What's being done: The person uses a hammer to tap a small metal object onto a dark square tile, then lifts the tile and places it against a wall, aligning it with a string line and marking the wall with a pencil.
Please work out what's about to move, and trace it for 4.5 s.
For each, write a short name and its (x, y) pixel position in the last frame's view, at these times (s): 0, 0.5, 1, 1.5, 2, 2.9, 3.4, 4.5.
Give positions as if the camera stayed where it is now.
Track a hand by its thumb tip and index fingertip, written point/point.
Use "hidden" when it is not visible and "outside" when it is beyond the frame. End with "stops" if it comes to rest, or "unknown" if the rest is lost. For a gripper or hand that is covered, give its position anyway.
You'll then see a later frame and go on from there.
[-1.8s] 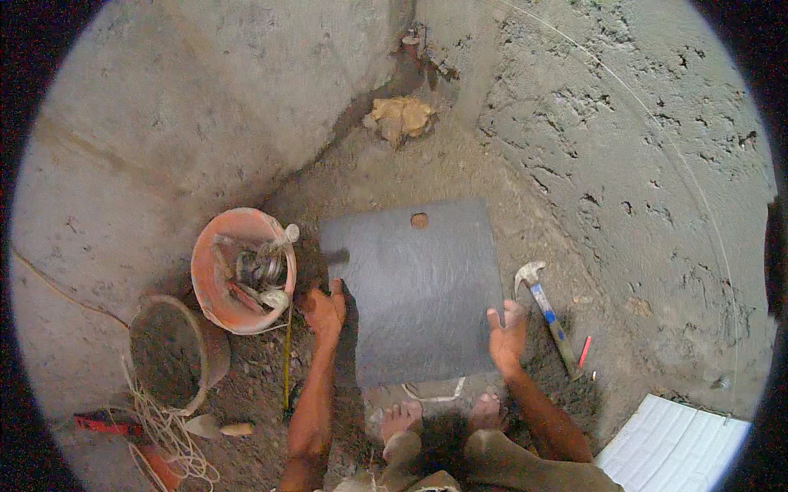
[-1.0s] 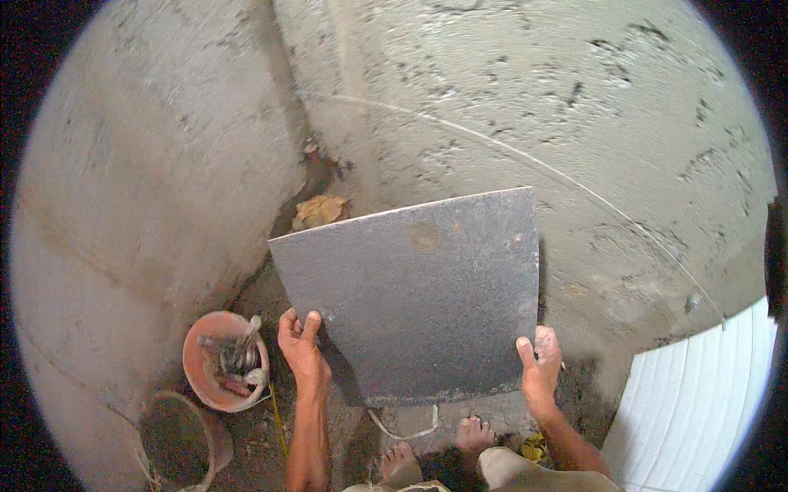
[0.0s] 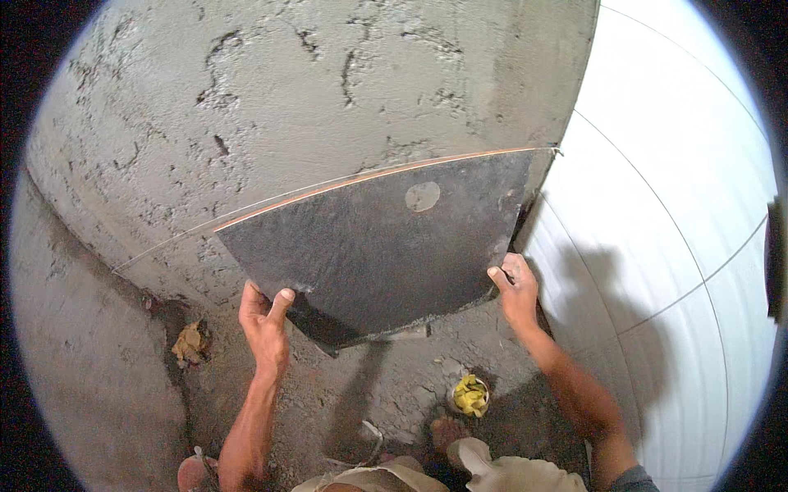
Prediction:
dark square tile with a hole: (384, 251) (439, 231) (449, 214) (456, 215) (448, 214) (465, 212) stops
left hand: (289, 289)/(277, 274) (357, 264)/(349, 253) (375, 234)/(363, 226) (386, 238)/(373, 232) (383, 237)/(366, 234) (386, 238)/(374, 229) (390, 232)/(378, 223) (396, 227)/(386, 218)
right hand: (493, 269)/(500, 262) (521, 251)/(529, 247) (516, 235)/(521, 233) (514, 236)/(520, 234) (513, 233)/(519, 232) (544, 179)/(544, 159) (531, 172)/(532, 160) (537, 170)/(540, 159)

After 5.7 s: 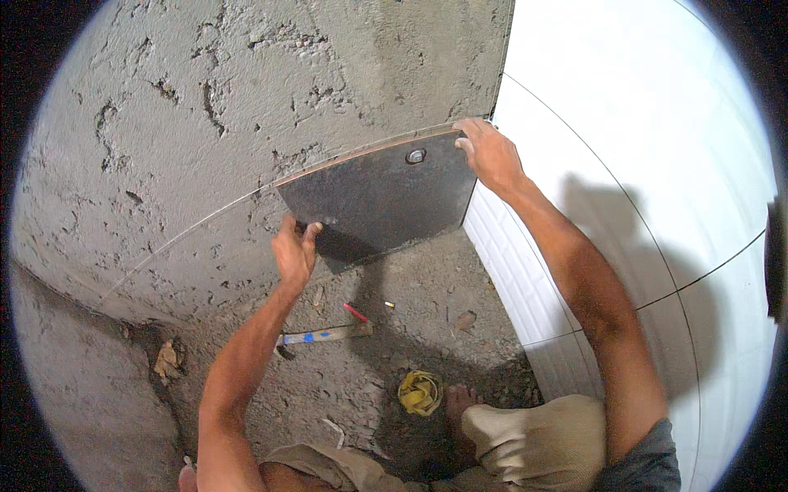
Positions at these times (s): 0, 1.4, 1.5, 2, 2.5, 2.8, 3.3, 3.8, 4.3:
left hand: (318, 223)/(302, 224) (306, 231)/(302, 231) (308, 232)/(303, 235) (309, 226)/(306, 235) (311, 225)/(303, 233) (310, 228)/(281, 235) (314, 225)/(296, 228) stops
right hand: (462, 142)/(462, 126) (430, 246)/(431, 242) (431, 245)/(431, 242) (430, 246)/(434, 242) (435, 241)/(437, 240) (437, 243)/(437, 242) (438, 241)/(438, 243) (441, 240)/(438, 241) (448, 246)/(439, 240)

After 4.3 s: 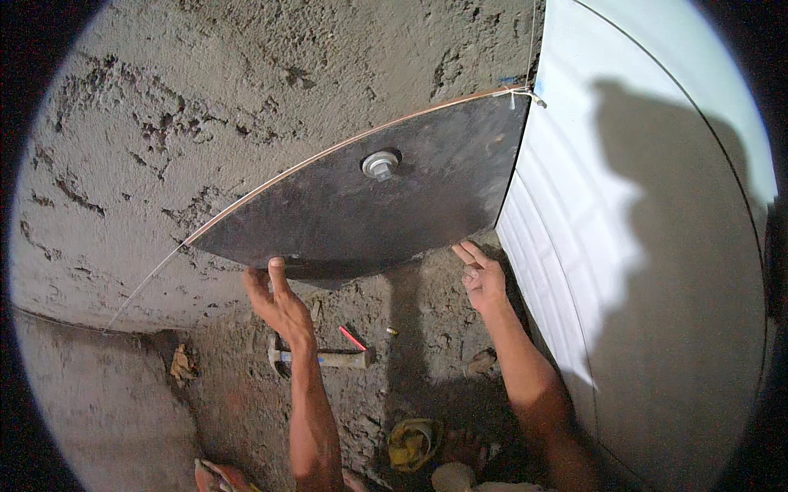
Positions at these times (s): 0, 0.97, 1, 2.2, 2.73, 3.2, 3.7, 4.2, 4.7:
left hand: (273, 260)/(264, 256) (274, 259)/(262, 257) (273, 260)/(261, 258) (268, 254)/(247, 254) (263, 256)/(245, 255) (262, 258)/(249, 258) (263, 258)/(251, 262) (258, 259)/(246, 254) (256, 259)/(244, 251)

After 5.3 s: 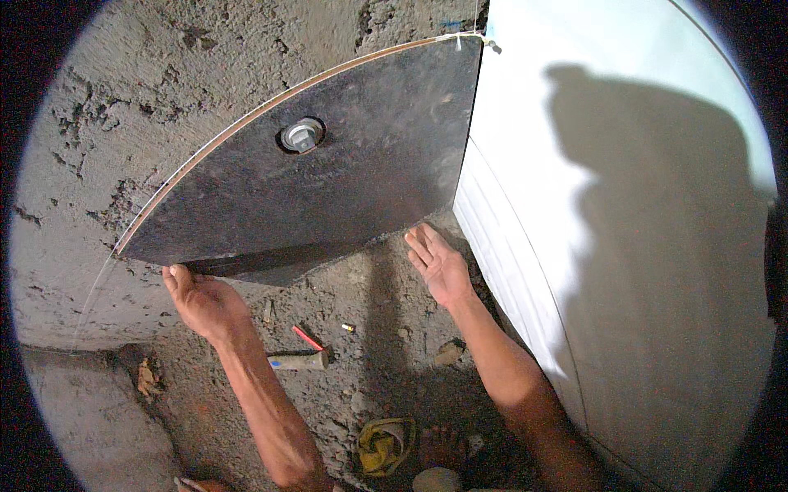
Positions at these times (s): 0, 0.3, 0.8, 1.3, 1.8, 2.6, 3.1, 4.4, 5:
dark square tile with a hole: (320, 175) (325, 170) (323, 176) (324, 172) (322, 180) (329, 185) (319, 192) (313, 186) (317, 183)
left hand: (174, 263)/(173, 252) (176, 261)/(172, 251) (177, 261)/(173, 251) (176, 265)/(173, 256) (181, 258)/(177, 252) (179, 257)/(188, 246) (177, 258)/(184, 249) stops

